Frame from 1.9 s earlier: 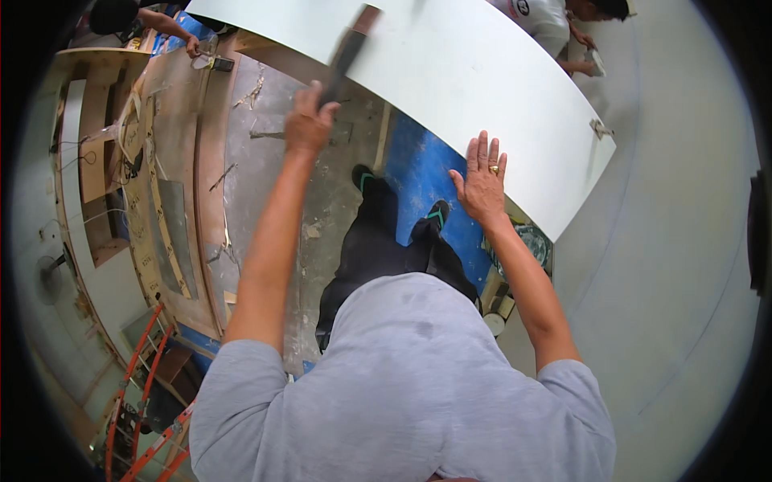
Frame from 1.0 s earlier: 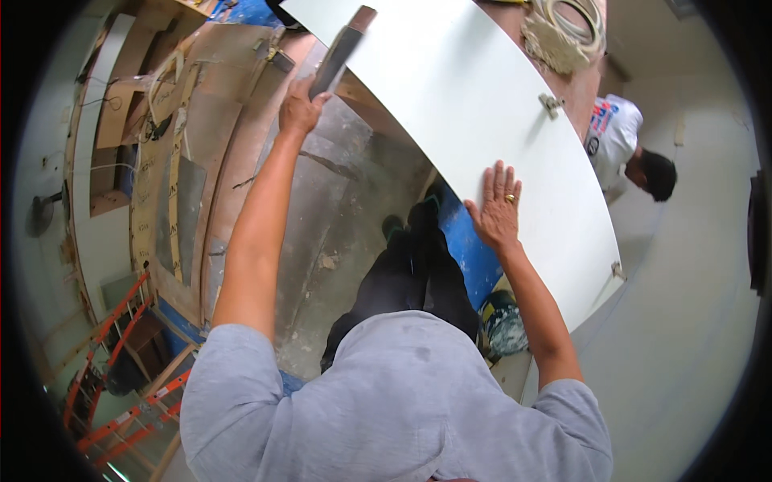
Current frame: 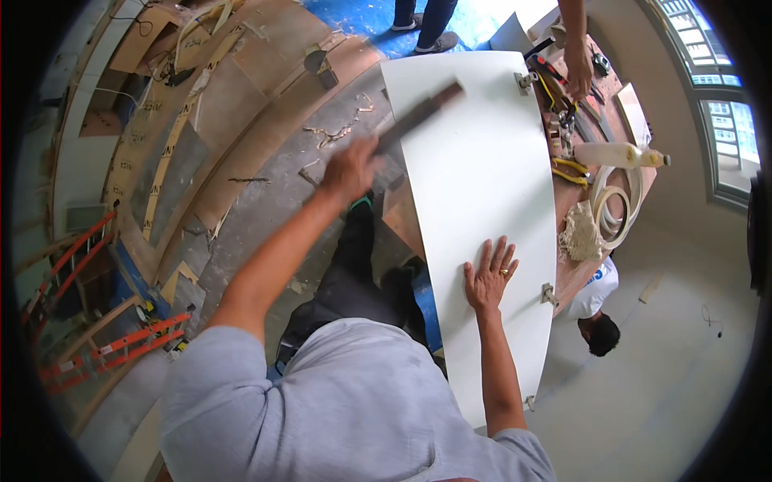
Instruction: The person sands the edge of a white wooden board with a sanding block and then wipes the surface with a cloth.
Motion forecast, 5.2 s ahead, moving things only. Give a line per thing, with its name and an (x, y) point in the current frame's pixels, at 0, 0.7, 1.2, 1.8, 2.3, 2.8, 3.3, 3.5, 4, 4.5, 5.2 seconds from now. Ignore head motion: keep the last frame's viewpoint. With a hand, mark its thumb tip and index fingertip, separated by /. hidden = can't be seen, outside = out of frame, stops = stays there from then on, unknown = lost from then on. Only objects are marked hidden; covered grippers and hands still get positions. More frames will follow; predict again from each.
wooden sanding stick wrapped in dark sandpaper: (388, 137) (370, 101) (284, 223) (292, 219) (291, 226) (296, 158) (319, 96) (330, 101) (349, 65) (343, 80) (338, 94)
left hand: (378, 160)/(370, 133) (369, 124)/(366, 97) (291, 226)/(284, 225) (297, 221)/(289, 217) (297, 229)/(290, 225) (299, 156)/(300, 143) (331, 86)/(333, 76) (339, 90)/(338, 77) (359, 57)/(361, 51) (355, 73)/(357, 64) (352, 80)/(354, 73)
right hand: (467, 260)/(490, 238) (472, 260)/(494, 234) (408, 123)/(432, 97) (397, 84)/(416, 58) (373, 78)/(379, 79) (379, 117)/(400, 78) (388, 107)/(393, 65) (386, 108)/(389, 66) (389, 116)/(386, 72) stops

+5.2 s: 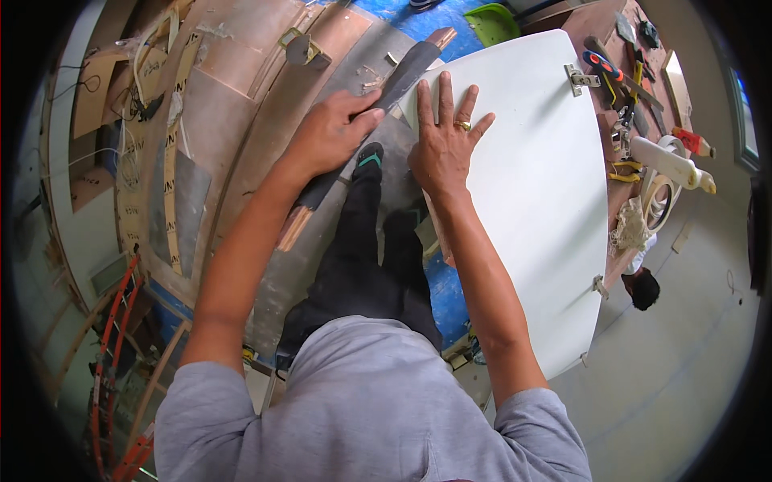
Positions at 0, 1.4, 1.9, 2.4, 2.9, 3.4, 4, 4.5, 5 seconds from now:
wooden sanding stick wrapped in dark sandpaper: (362, 130) (367, 107) (375, 104) (379, 105) (345, 135) (349, 132) (354, 72) (368, 89) (353, 158)
left hand: (378, 110)/(374, 90) (380, 91)/(394, 88) (390, 90)/(406, 84) (390, 100)/(404, 83) (350, 127)/(358, 117) (354, 143)/(349, 116) (368, 72)/(359, 48) (387, 75)/(371, 56) (371, 157)/(357, 129)
right hand: (428, 138)/(422, 85) (437, 157)/(420, 97) (418, 145)/(425, 110) (422, 147)/(424, 113) (400, 109)/(401, 106) (458, 82)/(460, 57) (422, 142)/(434, 106) unknown

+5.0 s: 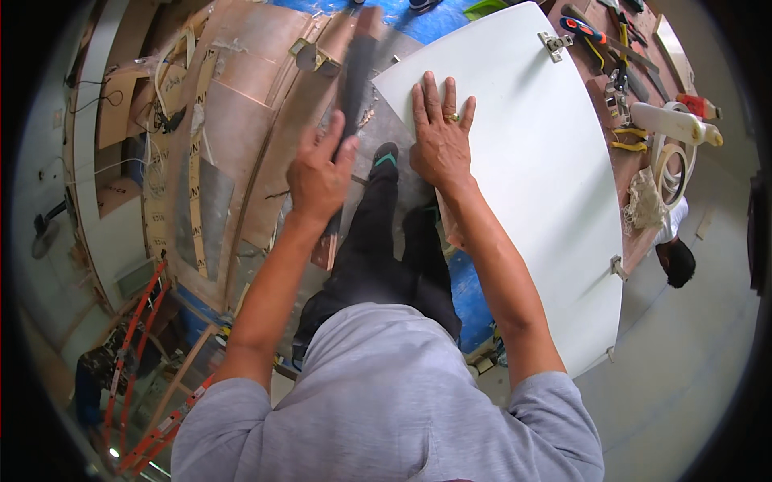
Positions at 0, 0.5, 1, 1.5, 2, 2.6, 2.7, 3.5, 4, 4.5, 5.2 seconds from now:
wooden sanding stick wrapped in dark sandpaper: (343, 139) (343, 144) (399, 67) (315, 138) (304, 152) (296, 158) (295, 159) (384, 129) (355, 86) (350, 154) (368, 106)
left hand: (358, 137)/(345, 113) (357, 139)/(344, 117) (412, 67)/(405, 44) (320, 149)/(307, 127) (306, 154)/(296, 139) (298, 159)/(292, 152) (296, 157)/(290, 150) (374, 115)/(385, 113) (339, 67)/(353, 71) (344, 136)/(355, 134) (374, 118)/(364, 99)
right hand: (425, 137)/(419, 87) (424, 136)/(417, 84) (422, 137)/(417, 91) (384, 104)/(398, 62) (378, 94)/(378, 83) (340, 153)/(322, 135) (372, 122)/(363, 97) (416, 62)/(422, 59) (403, 68)/(406, 68) (388, 81)/(394, 81) (407, 121)/(396, 65)

